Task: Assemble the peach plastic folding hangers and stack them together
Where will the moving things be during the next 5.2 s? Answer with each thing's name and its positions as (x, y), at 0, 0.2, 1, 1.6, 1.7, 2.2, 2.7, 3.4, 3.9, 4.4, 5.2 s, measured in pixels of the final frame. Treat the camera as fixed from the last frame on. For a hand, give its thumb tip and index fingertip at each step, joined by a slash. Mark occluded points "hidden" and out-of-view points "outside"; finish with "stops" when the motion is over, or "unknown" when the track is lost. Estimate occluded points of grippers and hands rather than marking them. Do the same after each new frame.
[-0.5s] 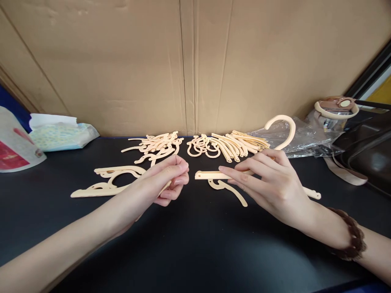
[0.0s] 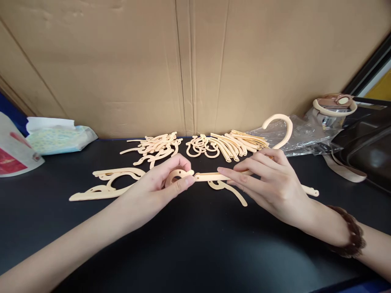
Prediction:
peach folding hanger with hook: (268, 163) (268, 162) (265, 162) (263, 165) (264, 166) (259, 170) (263, 172) (248, 160) (219, 143) (155, 200) (140, 200)
peach notched hanger end piece: (174, 176) (176, 180) (179, 176) (188, 189) (187, 193) hidden hidden hidden (98, 180) (49, 234) (94, 191)
peach notched hanger end piece: (229, 188) (229, 188) (229, 188) (229, 188) (229, 188) (229, 188) (229, 188) (229, 188) (229, 188) (229, 188) (233, 174)
left hand: (198, 175)/(188, 181) (202, 187)/(188, 185) (190, 169)/(188, 172) (203, 194)/(183, 198) (202, 195)/(181, 201) (202, 206)/(183, 212) (202, 202)/(182, 206) (192, 184)/(182, 181) (190, 177)/(191, 154) (202, 192)/(212, 175) (199, 197)/(195, 201)
right hand: (240, 171)/(220, 171) (241, 172)/(221, 171) (233, 175)/(221, 169) (239, 177)/(220, 177) (238, 179)/(220, 179) (234, 187)/(216, 188) (233, 188)/(220, 189) (235, 172)/(225, 160) (236, 166)/(234, 159) (229, 185)/(228, 173) (228, 182)/(228, 179)

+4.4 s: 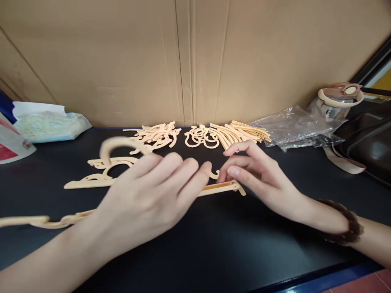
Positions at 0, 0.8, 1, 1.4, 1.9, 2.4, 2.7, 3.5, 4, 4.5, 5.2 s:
peach folding hanger with hook: (150, 187) (135, 188) (135, 187) (133, 189) (133, 193) (135, 187) (142, 168) (151, 181) (212, 165) (225, 162) (214, 166)
peach notched hanger end piece: (31, 221) (85, 178) (79, 177) (79, 202) (78, 209) (92, 196) (98, 202) (104, 202) hidden hidden (198, 173)
peach notched hanger end piece: (227, 179) (232, 164) (229, 170) (232, 181) (223, 185) (233, 190) (238, 179) (198, 169) (239, 140) (251, 133) (201, 156)
left hand: (199, 181)/(210, 164) (196, 186)/(192, 190) (197, 181)/(193, 186) (198, 185)/(198, 191) (201, 187)/(200, 194) (206, 194)/(213, 193) (195, 187)/(211, 177) (192, 185)/(211, 177) (187, 170)/(197, 145) (190, 176)/(195, 170) (195, 180)/(184, 138)
right hand: (227, 174)/(227, 162) (227, 172)/(227, 169) (225, 172)/(224, 176) (224, 184)/(228, 196) (230, 188)/(228, 197) (223, 200)/(232, 201) (222, 187)/(238, 189) (221, 187)/(216, 173) (254, 129)/(246, 130) (265, 120)/(260, 113) (225, 171)/(219, 152)

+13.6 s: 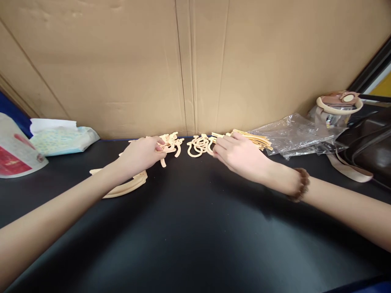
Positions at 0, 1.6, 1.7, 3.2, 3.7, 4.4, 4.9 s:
peach folding hanger with hook: (125, 182) (110, 191) (112, 192) hidden (114, 172) stops
folded peach plastic hanger: (125, 190) (109, 202) (108, 202) hidden (110, 182) stops
peach hanger hook: hidden (218, 210) (218, 210) (218, 210) (218, 210) (218, 233) (222, 216)
peach curved hanger arm: hidden (228, 182) (225, 185) (208, 185) (211, 181) stops
peach curved hanger arm: hidden (238, 185) (241, 205) (214, 180) (217, 181) (216, 174) (216, 174)
peach notched hanger end piece: hidden (176, 196) (176, 196) (176, 196) (176, 196) (189, 187) (186, 201)
left hand: (165, 152)/(166, 148) (122, 197)/(126, 169) (127, 194)/(128, 170) unknown
right hand: (218, 152)/(219, 156) (230, 196)/(242, 201) (231, 195)/(229, 196) (225, 197)/(214, 189) (234, 195)/(223, 190) (224, 232)/(227, 228) (234, 206)/(231, 216)

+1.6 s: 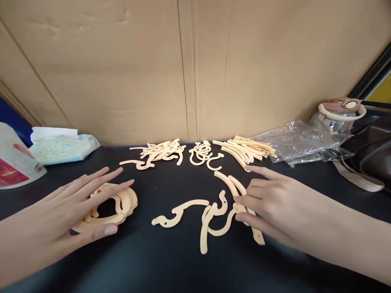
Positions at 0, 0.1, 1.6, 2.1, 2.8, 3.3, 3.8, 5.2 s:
peach folding hanger with hook: (110, 203) (112, 205) hidden (114, 187) stops
folded peach plastic hanger: (109, 220) (108, 219) hidden (111, 197) stops
peach hanger hook: (226, 225) (226, 225) (226, 225) (226, 225) (225, 253) (230, 233) (242, 191) (237, 171)
peach curved hanger arm: (235, 195) (233, 199) (213, 199) (217, 194) (217, 194) (217, 194) (217, 194) (149, 212)
peach curved hanger arm: (246, 199) (252, 223) (221, 193) (224, 193) (222, 186) stops
peach notched hanger end piece: (180, 211) (180, 211) (180, 211) (180, 211) (194, 202) (191, 217) (197, 238) (192, 247)
right hand: (237, 210)/(250, 216) (238, 210)/(236, 210) (232, 211)/(219, 202) (241, 209)/(229, 202) (233, 252)/(235, 246) (243, 223)/(240, 234) (243, 178)/(236, 175) (238, 182)/(234, 154)

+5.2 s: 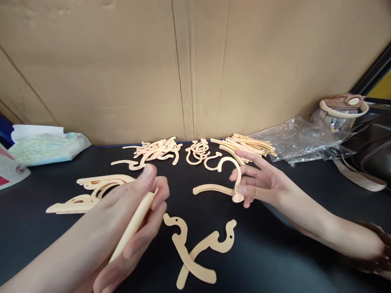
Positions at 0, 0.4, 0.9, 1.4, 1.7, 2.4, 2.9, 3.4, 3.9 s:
peach hanger hook: (235, 173) (231, 177) (227, 203) (227, 209) (228, 208) (229, 198) (174, 147) (191, 165) (207, 182)
peach curved hanger arm: (133, 225) (175, 220) (179, 234) (181, 236) (170, 231) (163, 227) (150, 195) (165, 218) (168, 235)
peach curved hanger arm: (217, 189) (217, 189) (217, 189) (217, 189) (217, 189) (217, 189) (221, 192) (225, 199) (229, 209)
left hand: (166, 172)/(155, 210) (222, 218)/(188, 233) (229, 247)/(199, 262) (232, 268)/(198, 269) (229, 254)/(196, 255) (226, 239)/(201, 232) (176, 174)/(169, 198) (194, 182)/(199, 184) (205, 205)/(216, 213)
right hand: (237, 185)/(233, 153) (223, 196)/(231, 192) (223, 223)/(223, 214) (223, 236)/(228, 223) (218, 236)/(227, 219) (218, 220)/(226, 215) (230, 191)/(229, 192) (227, 199)/(235, 207) (232, 210)/(235, 213)

